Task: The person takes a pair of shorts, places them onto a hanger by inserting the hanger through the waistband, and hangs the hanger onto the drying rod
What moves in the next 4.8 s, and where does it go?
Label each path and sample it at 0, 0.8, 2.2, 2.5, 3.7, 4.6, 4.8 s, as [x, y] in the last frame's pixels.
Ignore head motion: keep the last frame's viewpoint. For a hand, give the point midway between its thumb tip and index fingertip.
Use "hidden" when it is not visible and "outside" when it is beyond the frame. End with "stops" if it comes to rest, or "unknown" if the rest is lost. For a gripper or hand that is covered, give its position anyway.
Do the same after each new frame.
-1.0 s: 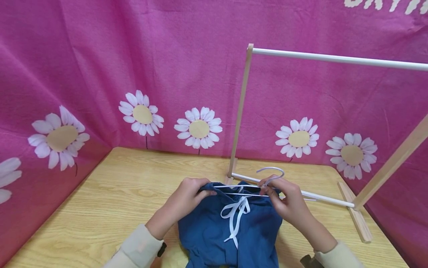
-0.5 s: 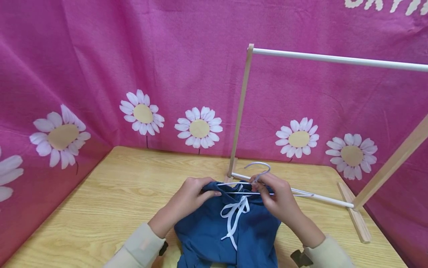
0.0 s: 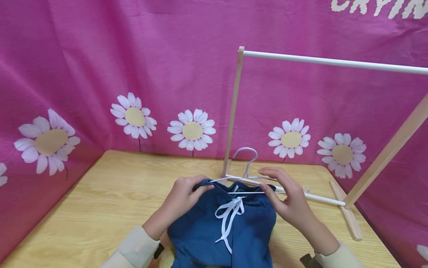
pale wire clothes hanger: [245, 179] [240, 169] [227, 164] [224, 166] [217, 163] stops
left hand: [215, 183] [212, 177] [200, 175] [198, 178] [193, 175] stops
right hand: [260, 178] [265, 186] [276, 183] [282, 184] [286, 175] [282, 178] [281, 180]

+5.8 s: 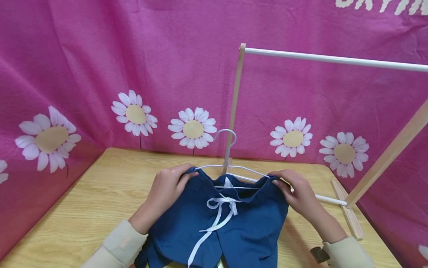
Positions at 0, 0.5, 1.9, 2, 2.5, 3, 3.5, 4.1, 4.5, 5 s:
navy blue shorts with white drawstring: [215, 225] [217, 224] [228, 218] [228, 218] [228, 214] [228, 212] [228, 212] [224, 215] [226, 215] [237, 213]
pale wire clothes hanger: [226, 167] [226, 164] [241, 155] [241, 154] [239, 149] [239, 146] [240, 148] [236, 149] [241, 150] [252, 145]
left hand: [199, 169] [198, 166] [189, 165] [190, 164] [187, 159] [187, 157] [187, 156] [184, 157] [189, 160] [188, 161]
right hand: [272, 176] [268, 172] [288, 171] [288, 170] [290, 168] [290, 165] [291, 169] [283, 173] [287, 172] [300, 168]

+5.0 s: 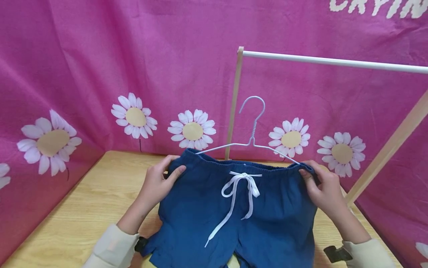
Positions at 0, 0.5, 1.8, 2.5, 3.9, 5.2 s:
navy blue shorts with white drawstring: [238, 212] [250, 194] [281, 175] [300, 175] [325, 155] [308, 159]
pale wire clothes hanger: [251, 145] [273, 121] [309, 100] [336, 103] [361, 82] [334, 99]
left hand: [189, 162] [185, 167] [191, 176] [197, 178] [200, 175] [195, 179]
right hand: [299, 167] [320, 150] [364, 136] [392, 145] [414, 128] [379, 137]

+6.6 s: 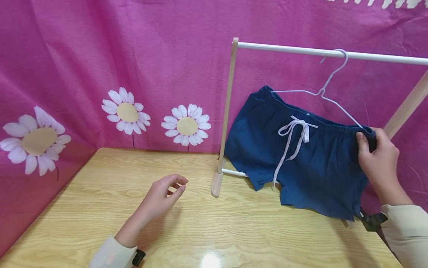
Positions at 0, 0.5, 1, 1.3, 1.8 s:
left hand: [191, 184] [190, 187] [190, 192] [189, 191] [187, 194]
right hand: [359, 133] [359, 138] [364, 142] [367, 140] [363, 143]

